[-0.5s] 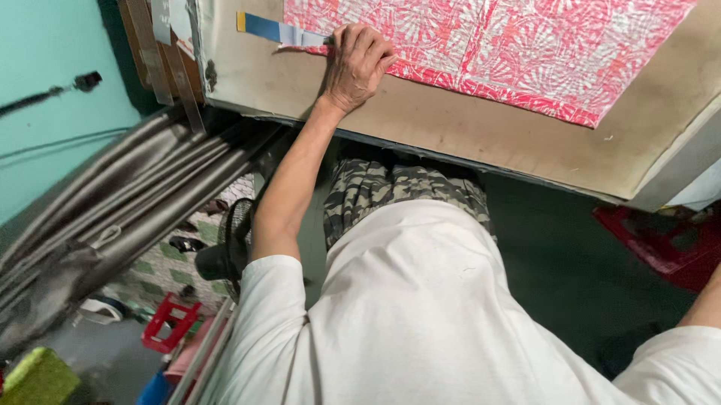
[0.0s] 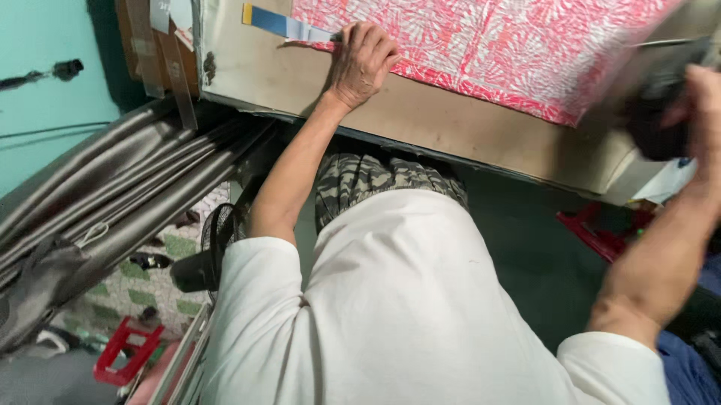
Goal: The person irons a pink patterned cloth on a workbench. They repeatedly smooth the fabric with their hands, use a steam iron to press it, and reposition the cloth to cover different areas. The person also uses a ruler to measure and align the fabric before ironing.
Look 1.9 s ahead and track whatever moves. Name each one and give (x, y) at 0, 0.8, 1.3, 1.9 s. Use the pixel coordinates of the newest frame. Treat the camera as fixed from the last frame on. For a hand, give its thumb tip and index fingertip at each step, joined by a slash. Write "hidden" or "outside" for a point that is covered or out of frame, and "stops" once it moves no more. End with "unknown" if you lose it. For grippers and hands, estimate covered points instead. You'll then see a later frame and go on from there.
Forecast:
steam iron with black handle: (653, 96) (437, 105) (423, 99) (415, 93)
left hand: (404, 56)/(394, 56) (380, 52)/(371, 35) (377, 43)/(366, 38) (350, 49)/(331, 41)
right hand: (691, 65)/(671, 116) (424, 118)/(454, 113) (406, 116)/(438, 108) (401, 108)/(430, 100)

